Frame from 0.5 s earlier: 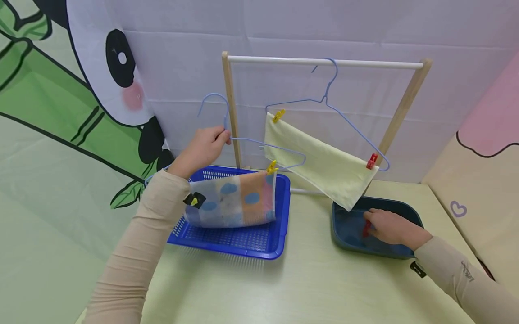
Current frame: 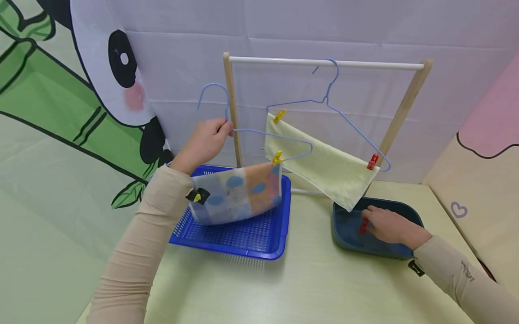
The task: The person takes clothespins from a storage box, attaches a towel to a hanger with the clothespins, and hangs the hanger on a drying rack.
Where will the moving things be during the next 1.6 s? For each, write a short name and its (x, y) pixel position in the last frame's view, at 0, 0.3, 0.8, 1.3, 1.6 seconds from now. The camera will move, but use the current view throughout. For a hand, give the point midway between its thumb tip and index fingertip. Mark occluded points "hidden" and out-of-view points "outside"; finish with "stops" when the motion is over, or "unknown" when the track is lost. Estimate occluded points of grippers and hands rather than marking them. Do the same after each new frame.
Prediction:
blue wire hanger: (230, 132) (230, 128) (235, 133) (239, 139) (242, 141)
polka-dot towel: (237, 194) (240, 191) (244, 198) (247, 204) (249, 207)
red clothespin: (364, 226) (363, 225) (357, 224) (346, 222) (334, 218)
yellow clothespin: (277, 157) (280, 153) (285, 157) (289, 161) (293, 164)
left hand: (226, 129) (227, 125) (232, 131) (238, 138) (241, 140)
right hand: (356, 225) (354, 225) (349, 226) (337, 226) (325, 221)

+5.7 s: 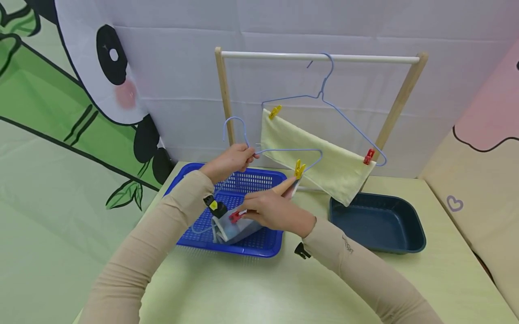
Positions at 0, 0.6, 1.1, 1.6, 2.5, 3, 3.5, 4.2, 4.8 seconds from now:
polka-dot towel: (242, 224) (242, 225) (241, 225) (241, 226) (241, 219) (242, 211) (244, 207) (242, 206) (241, 204)
red clothespin: (235, 217) (230, 216) (228, 216) (227, 215) (222, 210) (211, 196) (209, 190) hidden hidden
yellow clothespin: (299, 168) (299, 168) (299, 167) (298, 168) (294, 169) (289, 169) (285, 177) (286, 187) (286, 191)
right hand: (234, 215) (228, 216) (226, 216) (224, 216) (231, 212) (248, 194) (276, 171) (293, 178) (299, 183)

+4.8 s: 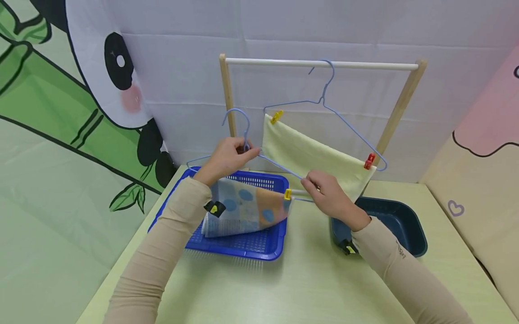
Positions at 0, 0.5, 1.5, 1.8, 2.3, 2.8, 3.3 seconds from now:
blue wire hanger: (247, 153) (253, 147) (277, 132) (284, 125) (287, 119) (290, 112) (297, 106)
polka-dot towel: (243, 207) (246, 202) (267, 196) (272, 192) (276, 186) (277, 181) (282, 176)
red clothespin: hidden hidden (235, 161) (242, 154) (246, 148) (248, 143) (254, 138)
yellow clothespin: (288, 194) (294, 189) (318, 179) (323, 175) (323, 168) (324, 162) (332, 159)
left hand: (249, 154) (243, 150) (243, 135) (250, 129) (255, 123) (258, 116) (265, 111)
right hand: (300, 187) (307, 181) (333, 172) (340, 168) (338, 162) (336, 154) (346, 151)

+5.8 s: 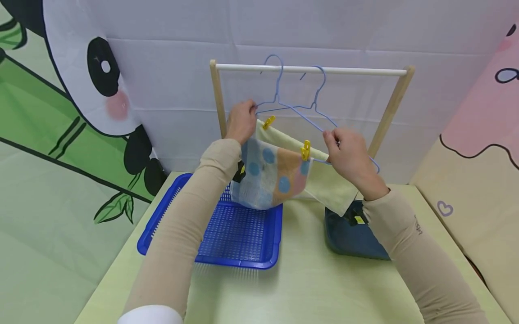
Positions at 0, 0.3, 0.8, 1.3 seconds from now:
left hand: (250, 108) (249, 112) (247, 116) (241, 115)

